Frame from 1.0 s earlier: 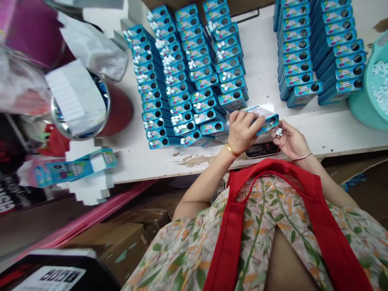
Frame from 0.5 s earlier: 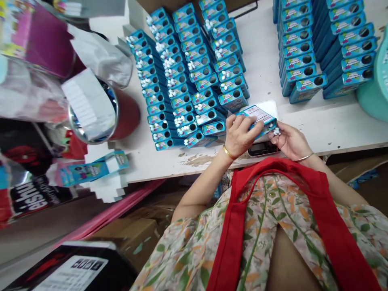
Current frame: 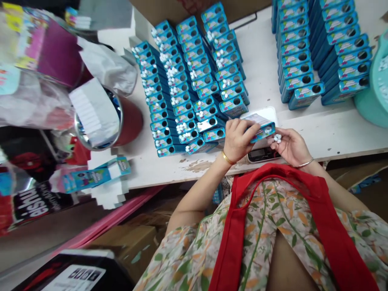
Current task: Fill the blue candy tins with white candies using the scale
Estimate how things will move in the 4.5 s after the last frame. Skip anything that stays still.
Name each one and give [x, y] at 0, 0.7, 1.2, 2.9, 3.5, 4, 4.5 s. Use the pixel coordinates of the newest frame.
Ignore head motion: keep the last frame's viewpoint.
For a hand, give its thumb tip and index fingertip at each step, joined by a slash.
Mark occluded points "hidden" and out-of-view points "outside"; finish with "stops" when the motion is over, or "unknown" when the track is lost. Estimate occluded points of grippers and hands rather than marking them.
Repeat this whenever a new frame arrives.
blue candy tin: [262, 132] [310, 105] [305, 104] stops
blue candy tin: [233, 106] [233, 106] [237, 105] [257, 123] stops
handful of white candies: [278, 138] [307, 144] [296, 144] [265, 114] hidden hidden hidden
left hand: [259, 134]/[260, 125] [307, 114]/[303, 102] [238, 107]/[235, 111] [238, 157]/[235, 151] stops
right hand: [277, 129]/[271, 131] [306, 137]/[302, 134] [294, 138]/[292, 136] [261, 124]/[260, 118] unknown

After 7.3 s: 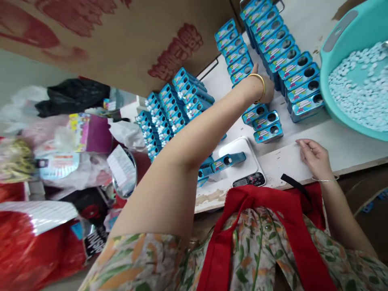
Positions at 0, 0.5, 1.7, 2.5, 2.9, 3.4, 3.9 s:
blue candy tin: [228, 162] [228, 162] [229, 157] [227, 134] [212, 49] [215, 54] [215, 54]
blue candy tin: [207, 133] [207, 133] [207, 133] [207, 133] [207, 133] [207, 133] [213, 144]
handful of white candies: hidden hidden [283, 191] [281, 171] [285, 171] [290, 171] [295, 171]
right hand: [300, 143]/[295, 143] [299, 141]/[297, 143] [271, 182]/[279, 178] [269, 161]/[277, 157] [280, 160]/[283, 163] [280, 159]/[286, 164] [292, 163]/[293, 164]

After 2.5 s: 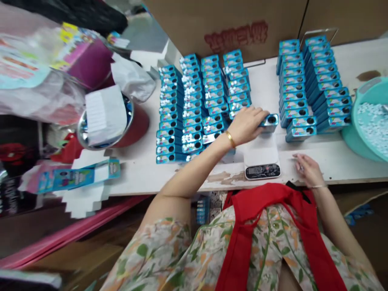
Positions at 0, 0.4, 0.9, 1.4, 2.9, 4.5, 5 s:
blue candy tin: [267, 121] [268, 55] [267, 61] stops
blue candy tin: [243, 115] [243, 115] [243, 115] [255, 123] [259, 141] stops
handful of white candies: [299, 166] [301, 167] [304, 169] [306, 171] [271, 135] hidden hidden
left hand: [265, 126]/[269, 116] [267, 59]/[269, 50] [252, 106]/[252, 101] [258, 129]/[256, 130] [242, 169]/[244, 170] [237, 158]/[240, 146] [232, 160]/[234, 156]
right hand: [296, 153]/[294, 156] [299, 157]/[294, 164] [299, 157]/[296, 165] [305, 163]/[305, 165] [265, 139]/[262, 135] [349, 130]/[355, 118] unknown

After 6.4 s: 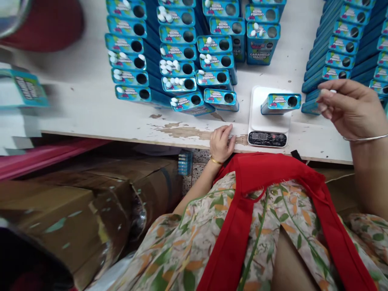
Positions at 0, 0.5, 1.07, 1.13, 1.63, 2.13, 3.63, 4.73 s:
blue candy tin: [283, 103] [283, 103] [283, 103] [283, 103] [283, 103] [283, 103] outside outside
blue candy tin: [262, 40] [262, 40] [262, 40] [262, 40] [262, 40] [262, 40] [262, 40] [286, 108]
pinch of white candies: [332, 93] [321, 105] [300, 96] [303, 94] hidden hidden hidden hidden
left hand: [235, 136]/[231, 125] [235, 136]/[232, 125] [235, 136]/[232, 126] [235, 136]/[232, 126] [235, 136]/[232, 126] [235, 136]/[232, 127] outside [286, 111]/[289, 105]
right hand: [316, 96]/[317, 89] [314, 98]/[315, 99] [295, 99]/[294, 87] [298, 95]/[299, 89] [307, 105]/[313, 107] [315, 100]/[310, 108] [313, 131]/[302, 137] [308, 150]/[302, 147]

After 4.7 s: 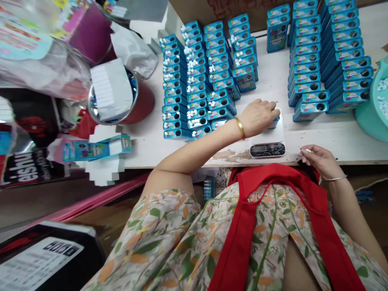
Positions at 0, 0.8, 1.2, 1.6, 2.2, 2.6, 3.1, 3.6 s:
pinch of white candies: hidden hidden hidden hidden hidden outside [315, 100] [276, 111]
left hand: [272, 122]/[275, 117] [245, 145]/[246, 136] [269, 140]/[265, 115] [273, 135]/[278, 114] [241, 128]/[248, 113] [236, 131]/[244, 124] [240, 146]/[242, 146] [238, 150]/[241, 149]
right hand: [302, 151]/[302, 150] [268, 111]/[270, 108] [277, 115]/[272, 112] [286, 112]/[282, 108] [355, 100]/[357, 95] [387, 90]/outside [311, 102]/[312, 98] [274, 114]/[267, 113]

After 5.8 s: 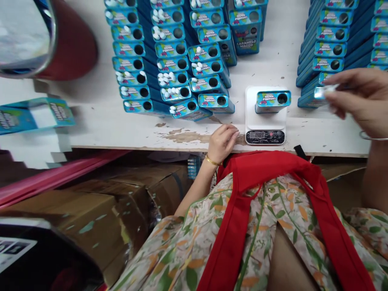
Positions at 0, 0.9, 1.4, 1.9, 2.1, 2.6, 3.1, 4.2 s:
pinch of white candies: [330, 89] [319, 100] [293, 97] [311, 124] [310, 122] [307, 115] [302, 105] hidden
left hand: [238, 133]/[240, 134] [235, 132]/[238, 133] [238, 131]/[241, 132] [275, 120]/[271, 95] [290, 123]/[284, 99] [234, 133]/[236, 129] [236, 131]/[238, 132] [271, 116]/[266, 90]
right hand: [326, 97]/[326, 86] [312, 89]/[313, 92] [285, 102]/[281, 90] [309, 112]/[308, 111] [301, 127]/[301, 120] [298, 133]/[299, 126] [289, 104]/[291, 92] [305, 128]/[304, 129]

